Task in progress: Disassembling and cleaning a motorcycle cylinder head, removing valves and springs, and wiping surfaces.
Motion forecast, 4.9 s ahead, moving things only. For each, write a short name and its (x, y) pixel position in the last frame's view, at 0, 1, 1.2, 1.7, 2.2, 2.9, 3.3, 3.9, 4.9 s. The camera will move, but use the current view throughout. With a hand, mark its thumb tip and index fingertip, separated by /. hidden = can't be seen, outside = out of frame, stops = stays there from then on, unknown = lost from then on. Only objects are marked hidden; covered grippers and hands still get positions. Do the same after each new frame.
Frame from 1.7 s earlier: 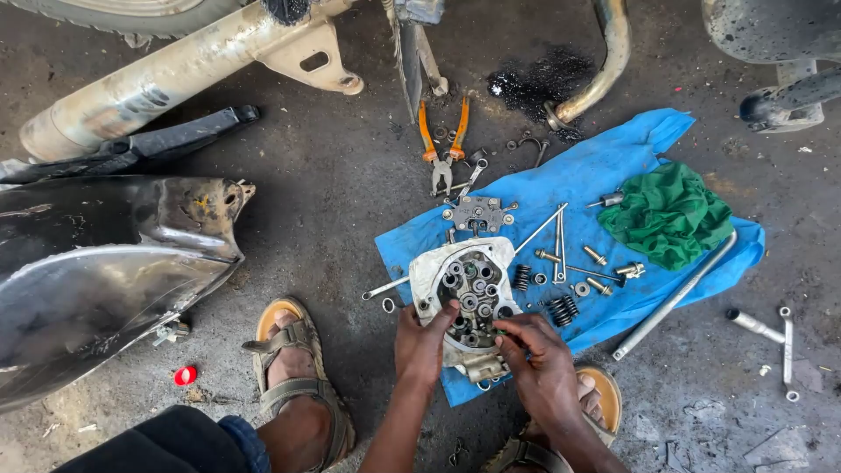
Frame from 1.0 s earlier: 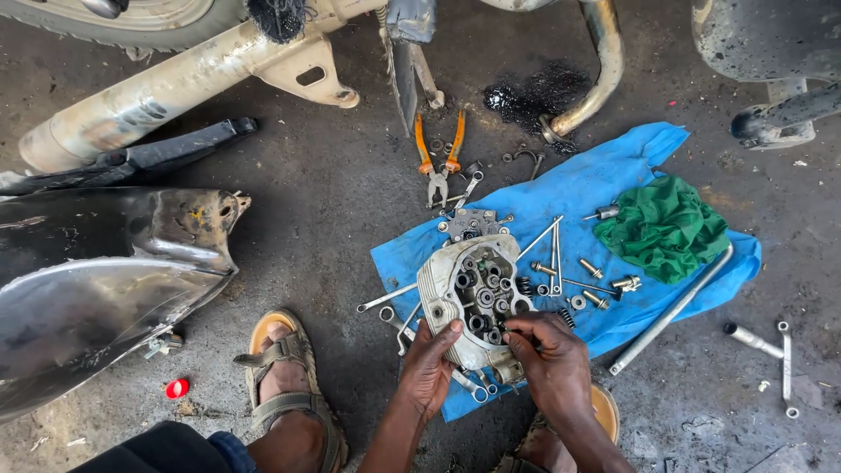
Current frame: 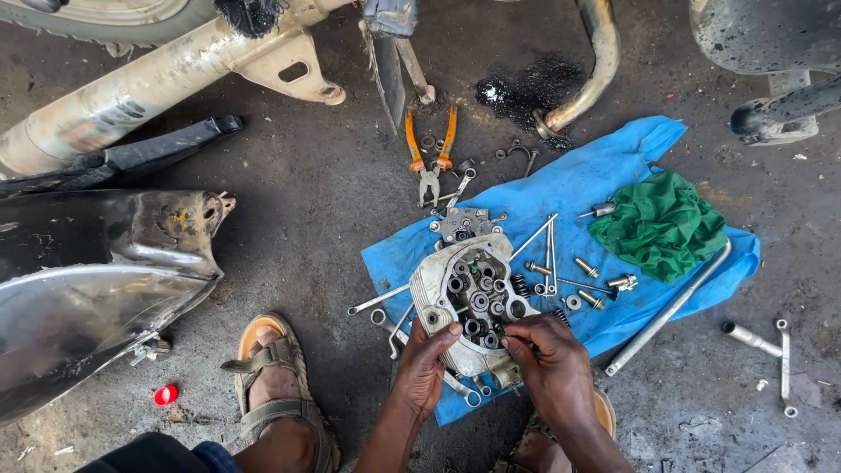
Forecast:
silver cylinder head: (470, 304) (469, 303) (467, 303) (468, 303) (468, 303) (400, 299) (359, 286) (409, 306) (361, 277)
double-ended ring spanner: (480, 384) (480, 384) (480, 384) (480, 384) (480, 384) (480, 384) (480, 384) (480, 384) (470, 338)
left hand: (455, 329)/(416, 312) (456, 325)/(426, 293) (456, 327)/(412, 308) (459, 327)/(414, 309) (457, 324)/(411, 307) (375, 317)/(379, 277) (332, 307)/(345, 277) (381, 318)/(377, 286) (339, 300)/(348, 268)
right hand: (506, 341)/(503, 330) (500, 337)/(499, 329) (503, 342)/(500, 322) (501, 338)/(501, 336) (500, 338)/(498, 339) (503, 335)/(506, 312) (503, 371)/(510, 331) (561, 324)/(571, 300) (447, 344)/(448, 335)

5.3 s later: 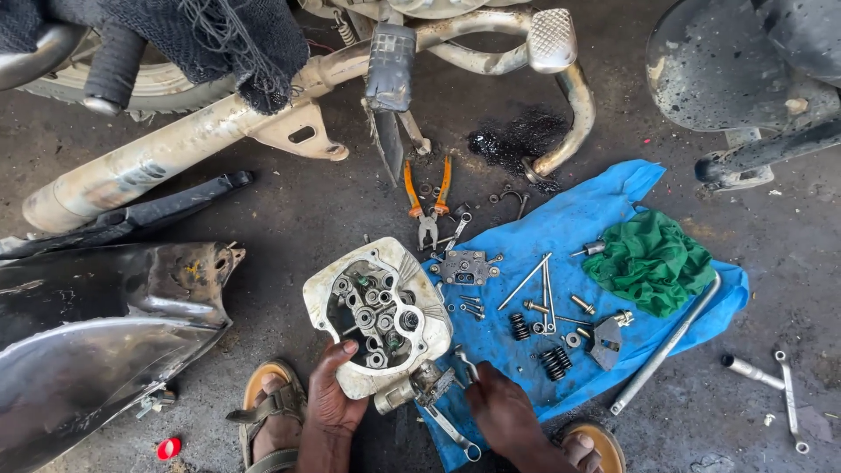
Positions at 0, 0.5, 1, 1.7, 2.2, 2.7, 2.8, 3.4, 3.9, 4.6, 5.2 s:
silver cylinder head: (378, 322) (410, 333) (433, 345) (361, 324) (346, 322) (416, 331) (424, 333) (404, 336) (474, 385) (548, 377) (484, 384)
double-ended ring spanner: (468, 367) (565, 375) (635, 256) (657, 288) stops
steel engine valve: hidden (554, 385) (634, 244) (639, 270) stops
large ring spanner: (445, 426) (445, 426) (445, 426) (445, 426) (445, 426) (445, 426) (445, 426) (445, 426) (445, 429) (445, 433) (403, 426)
left hand: (357, 344)/(356, 306) (387, 348)/(365, 325) (404, 349)/(376, 331) (338, 346)/(347, 312) (328, 345)/(333, 305) (391, 344)/(362, 323) (396, 344)/(364, 327) (379, 352)/(377, 312) (443, 400)/(435, 331) (447, 406)/(433, 406) (412, 321)/(412, 343)
right hand: (472, 384)/(477, 391) (553, 386)/(545, 389) (650, 271)/(648, 264) (465, 385)/(453, 361) (411, 398)/(407, 385) (541, 340)/(546, 312) (534, 334)/(539, 315) (474, 355)/(479, 329) (520, 362)/(500, 341) (583, 361)/(590, 374) (508, 354)/(529, 362)

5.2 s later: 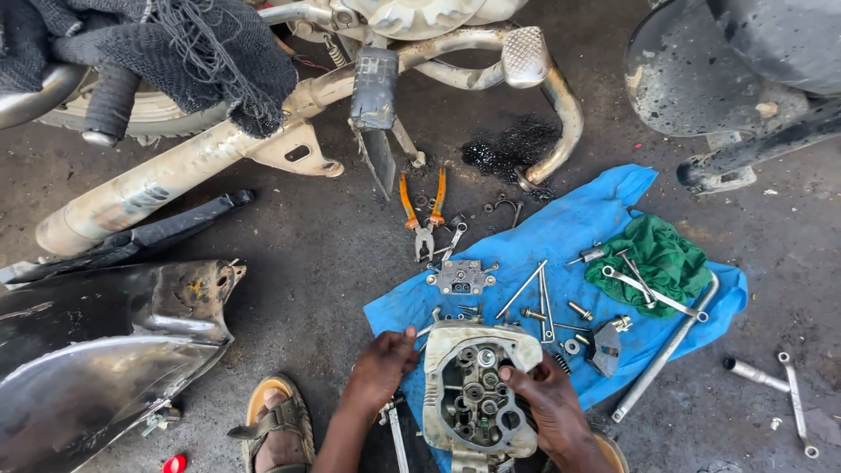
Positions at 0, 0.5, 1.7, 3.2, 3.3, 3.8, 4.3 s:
silver cylinder head: (480, 394) (470, 386) (465, 400) (461, 387) stops
black valve spring: (517, 333) (517, 333) hidden (548, 349) (546, 353) (535, 353) (530, 347)
left hand: (409, 333)/(410, 355) (434, 322)/(427, 324) (492, 387)/(409, 331) (550, 371)/(542, 337) (547, 375)/(544, 337) (534, 372)/(534, 336) (467, 347)/(494, 331)
right hand: (504, 364)/(527, 371) (490, 357)/(503, 354) (468, 338)/(497, 315) (550, 375)/(565, 337) (549, 381)/(564, 346) (545, 377)/(553, 338) (547, 356)/(546, 338)

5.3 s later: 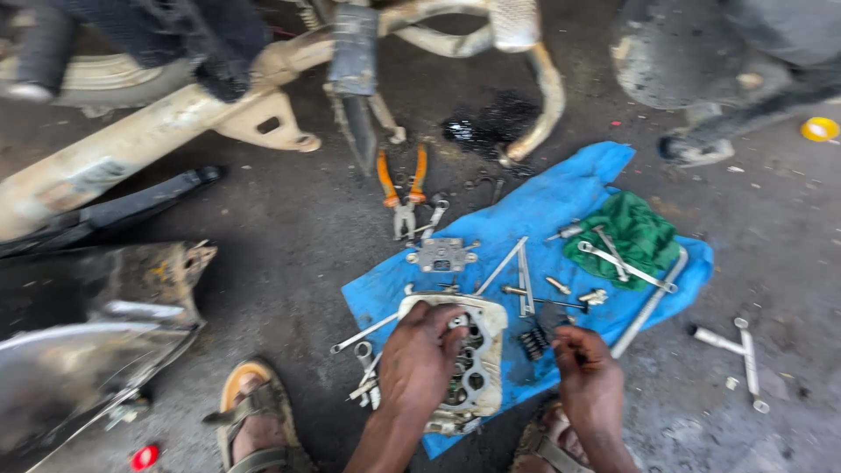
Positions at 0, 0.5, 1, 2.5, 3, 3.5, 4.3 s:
left hand: (464, 327)/(462, 306) (468, 330)/(463, 308) (465, 320)/(462, 305) (450, 337)/(452, 315) stops
right hand: (556, 345)/(555, 332) (508, 360)/(509, 359) (534, 339)/(516, 325) (467, 323)/(460, 321) (471, 321)/(458, 323) (473, 318)/(464, 326) (469, 319)/(458, 323)

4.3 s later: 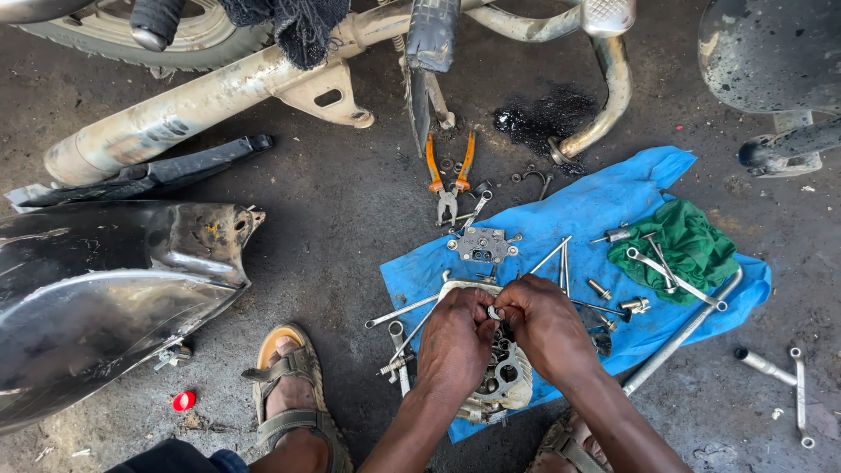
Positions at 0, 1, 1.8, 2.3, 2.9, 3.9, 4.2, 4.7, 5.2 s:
left hand: (487, 325)/(490, 305) (495, 323)/(501, 296) (515, 313)/(528, 306) (518, 318)/(516, 312) (512, 319)/(510, 309) (491, 324)/(493, 302) (489, 324)/(494, 300) (489, 321)/(500, 301) (490, 324)/(506, 305)
right hand: (510, 309)/(498, 312) (542, 311)/(538, 301) (527, 320)/(533, 301) (520, 325)/(527, 305) (512, 325)/(509, 317) (514, 318)/(486, 303) (514, 316)/(498, 303) (515, 347)/(501, 306) (587, 340)/(615, 317)

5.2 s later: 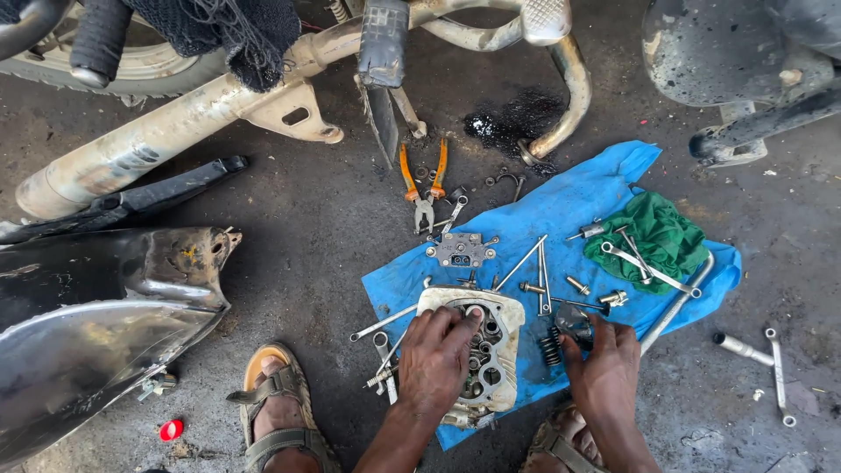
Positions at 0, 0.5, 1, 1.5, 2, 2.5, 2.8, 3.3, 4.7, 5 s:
L-shaped socket wrench: (675, 307) (675, 307) (675, 307) (668, 320) (708, 324) (741, 354) (680, 349) (519, 352) (560, 343) (550, 344)
flat dark metal plate: (573, 325) (569, 325) (466, 310) (477, 318) (471, 317) (472, 322) (468, 325) (460, 334) (442, 319) (460, 331)
left hand: (466, 330)/(479, 310) (450, 313)/(456, 299) (462, 318)/(459, 301) (475, 323)/(466, 294) (482, 339)/(463, 293) (485, 344)/(463, 297) (482, 344)/(461, 300) (480, 348)/(455, 304) (464, 337)/(434, 298) (475, 349)/(448, 305)
right hand: (564, 338)/(591, 314) (572, 332)/(589, 327) (562, 351)/(549, 336) (633, 346)/(655, 347) (703, 354)/(691, 359) (749, 351)/(722, 348) (688, 402)/(663, 409) (551, 397)/(546, 418) (589, 388)/(564, 408) (579, 394)/(556, 396)

